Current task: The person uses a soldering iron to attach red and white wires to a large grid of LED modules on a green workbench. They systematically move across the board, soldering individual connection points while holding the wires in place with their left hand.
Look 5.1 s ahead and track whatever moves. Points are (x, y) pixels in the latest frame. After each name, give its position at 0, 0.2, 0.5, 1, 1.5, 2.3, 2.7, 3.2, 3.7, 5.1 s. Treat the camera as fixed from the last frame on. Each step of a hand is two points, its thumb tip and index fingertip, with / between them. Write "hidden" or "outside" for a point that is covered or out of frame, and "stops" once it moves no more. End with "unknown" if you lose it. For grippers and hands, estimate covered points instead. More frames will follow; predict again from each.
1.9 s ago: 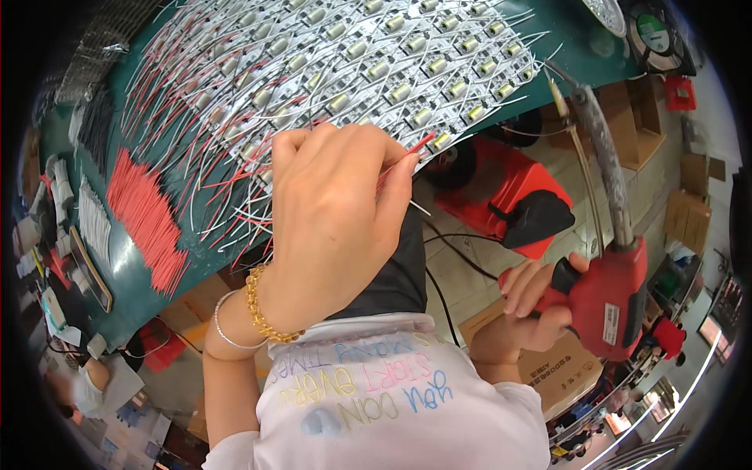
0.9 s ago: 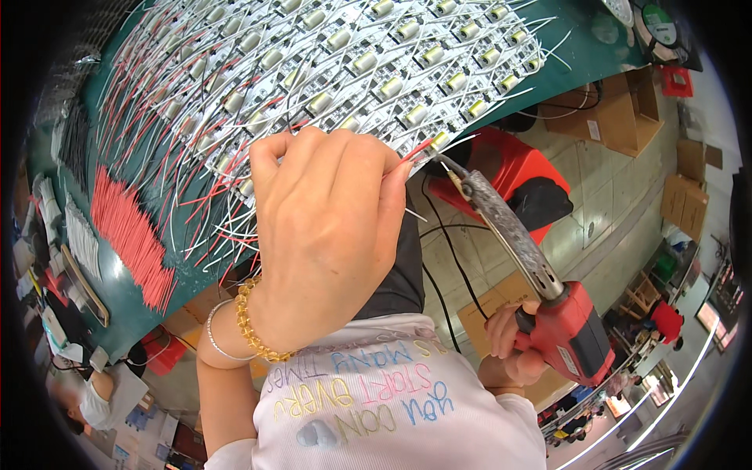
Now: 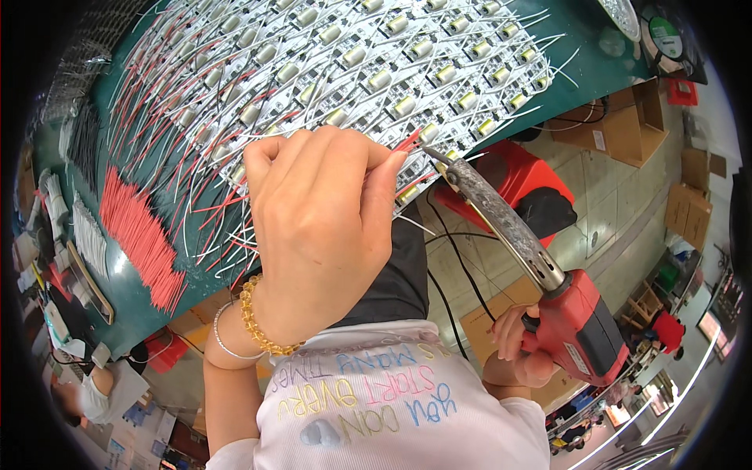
red soldering gun: (558, 288) (554, 275) (563, 278) (582, 281) (569, 270) (576, 270) (557, 260) (565, 262) (593, 253) (570, 243)
small bunch of red wires: (405, 145) (406, 143) (405, 145) (406, 144) (377, 122) (385, 124) (383, 124) (386, 124) (181, 146) (363, 106)
left hand: (387, 159)/(376, 170) (392, 161)/(377, 174) (388, 160)/(382, 171) (389, 158)/(380, 173) (366, 143)/(352, 162) (364, 142)/(361, 154) (365, 139)/(358, 152) (368, 140)/(361, 153) (195, 178)/(183, 178) (341, 125)/(341, 132)
right hand: (523, 385)/(529, 305) (526, 371)/(524, 311) (542, 371)/(521, 315) (560, 385)/(549, 293) (565, 372)/(545, 277) (568, 374)/(548, 280) (551, 359)/(530, 275) (556, 358)/(532, 257) (575, 351)/(548, 257) (551, 359)/(532, 250)

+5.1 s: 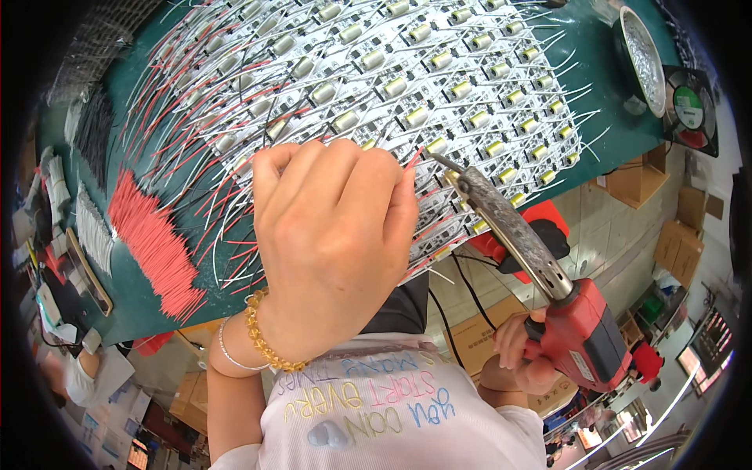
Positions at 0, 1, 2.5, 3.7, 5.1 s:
red soldering gun: (564, 297) (549, 271) (556, 244) (573, 157) (595, 215)
small bunch of red wires: (412, 162) (389, 136) (372, 117) hidden (308, 114)
left hand: (386, 175)/(390, 187) (372, 148)/(363, 161) (364, 131)/(350, 140) (325, 171)/(325, 167) (302, 119)/(295, 119)
right hand: (535, 391)/(530, 297) (515, 359)/(516, 306) (566, 354)/(537, 271) (545, 228)/(553, 185) (569, 343)/(570, 230)

